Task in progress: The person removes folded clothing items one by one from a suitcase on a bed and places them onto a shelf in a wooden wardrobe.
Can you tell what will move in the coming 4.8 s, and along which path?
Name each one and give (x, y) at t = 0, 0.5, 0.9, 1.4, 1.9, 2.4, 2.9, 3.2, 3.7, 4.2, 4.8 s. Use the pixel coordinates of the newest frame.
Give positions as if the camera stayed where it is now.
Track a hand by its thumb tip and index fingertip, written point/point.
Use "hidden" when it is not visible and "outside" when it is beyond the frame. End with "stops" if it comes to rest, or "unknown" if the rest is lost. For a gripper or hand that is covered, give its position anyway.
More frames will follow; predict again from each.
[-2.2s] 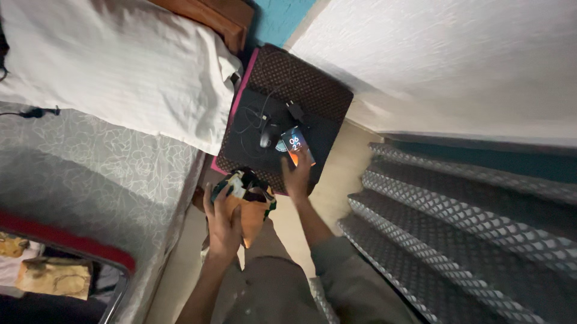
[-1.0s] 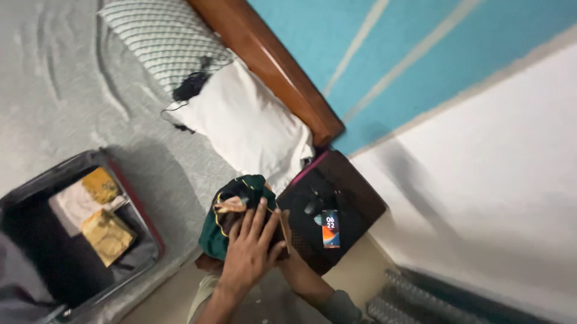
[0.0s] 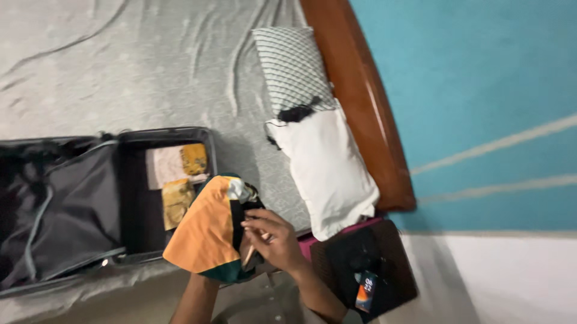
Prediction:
green, orange and brown folded garment: (215, 229) (188, 231) (221, 210) (209, 243) (170, 290) outside outside outside outside outside outside
left hand: (239, 213)/(237, 194) (171, 220)/(195, 192) (207, 219)/(195, 186) (221, 222)/(185, 206) (209, 286)/(167, 276) outside outside outside outside outside outside
right hand: (248, 232)/(245, 222) (203, 242)/(198, 222) (229, 213)/(218, 177) (202, 236)/(171, 226) (209, 272)/(168, 262) outside outside outside outside outside outside

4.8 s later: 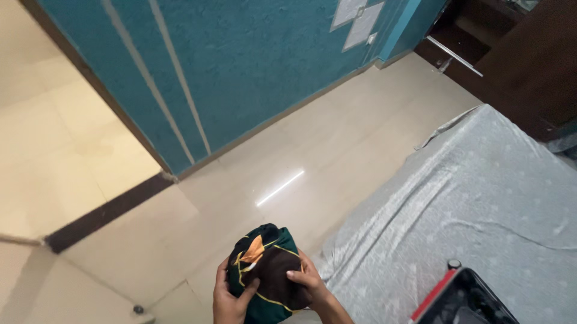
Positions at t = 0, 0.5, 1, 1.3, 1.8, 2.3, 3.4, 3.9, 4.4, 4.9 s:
green, orange and brown folded garment: (266, 274) (287, 179) (319, 112) (342, 72) (410, 23) (446, 19) outside outside outside outside
left hand: (258, 280)/(238, 256) (274, 187)/(261, 172) (311, 119)/(304, 108) (338, 73)/(333, 61) (400, 34)/(410, 17) (431, 26)/(436, 11) outside outside outside outside
right hand: (289, 274)/(279, 249) (305, 175)/(299, 165) (334, 117)/(331, 113) (353, 89)/(352, 87) (403, 46)/(424, 36) (435, 32)/(450, 21) outside outside outside outside

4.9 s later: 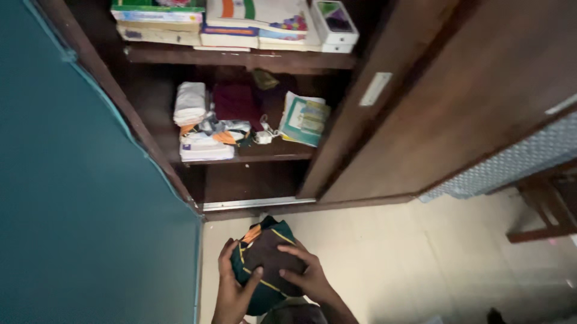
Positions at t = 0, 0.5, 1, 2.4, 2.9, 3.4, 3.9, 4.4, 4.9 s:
green, orange and brown folded garment: (268, 265) (260, 152) (237, 110) (224, 101) (224, 101) (224, 101) hidden hidden hidden
left hand: (259, 266)/(237, 241) (247, 181)/(223, 165) (247, 159)/(221, 147) (232, 183)/(219, 179) (227, 236)/(219, 232) outside outside outside outside
right hand: (280, 275)/(279, 250) (273, 162)/(273, 146) (252, 109)/(254, 96) (228, 171)/(220, 168) (215, 226)/(208, 227) (241, 288)/(244, 294) outside outside outside

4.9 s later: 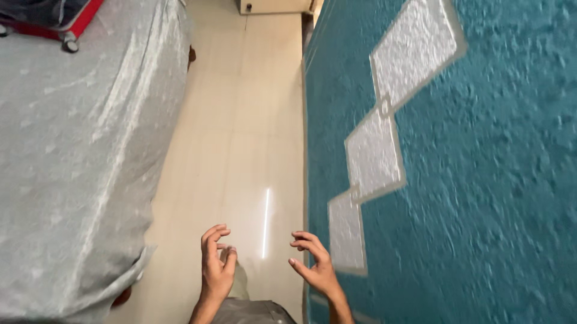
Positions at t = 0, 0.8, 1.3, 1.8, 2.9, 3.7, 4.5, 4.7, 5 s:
left hand: (232, 248)/(227, 231) (239, 92)/(218, 68) (258, 36)/(238, 14) outside outside outside outside outside outside
right hand: (292, 260)/(294, 245) (287, 120)/(296, 99) (280, 38)/(282, 20) (278, 5)/outside outside outside outside outside outside

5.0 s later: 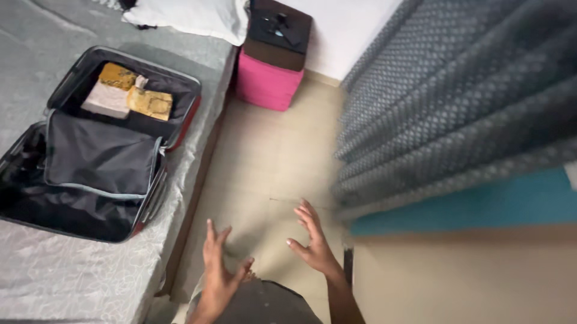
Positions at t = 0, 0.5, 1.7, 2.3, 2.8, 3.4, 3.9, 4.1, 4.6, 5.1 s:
yellow patterned folded cloth: (150, 103) (150, 103) (150, 103) (152, 106) (146, 100) (148, 69) (189, 75) (197, 71) (183, 91) (203, 170)
left hand: (251, 260)/(229, 228) (216, 164)/(191, 141) (166, 87)/(139, 86) (176, 103)/(151, 106) (185, 101)/(168, 108) (185, 108)/(174, 115) (190, 90)/(170, 97) (199, 74)/(176, 90) (182, 77)/(171, 107) (186, 118)/(162, 139)
right hand: (288, 240)/(295, 210) (251, 169)/(251, 140) (178, 103)/(173, 92) (163, 104)/(165, 96) (154, 100)/(152, 101) (168, 61)/(153, 60) (204, 35)/(201, 43) (196, 50)/(173, 58) (183, 74)/(172, 107) (188, 141)/(176, 176)

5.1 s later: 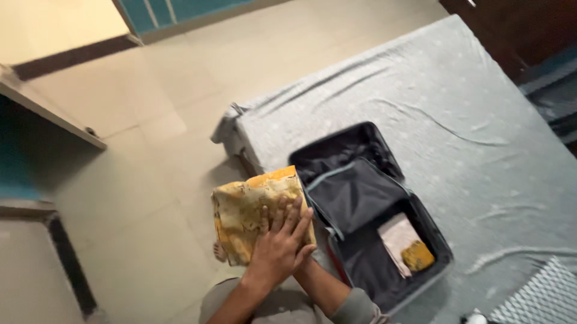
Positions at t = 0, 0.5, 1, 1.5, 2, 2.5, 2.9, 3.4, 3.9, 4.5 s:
yellow patterned folded cloth: (261, 216) (192, 147) (183, 69) (189, 15) outside outside outside outside outside outside
left hand: (315, 244)/(310, 208) (206, 188)/(199, 153) (170, 116)/(172, 107) (170, 26)/(176, 31) outside outside outside outside outside outside
right hand: (291, 223)/(274, 192) (207, 150)/(197, 130) (208, 70)/(190, 62) (206, 27)/(198, 26) outside outside outside outside outside outside

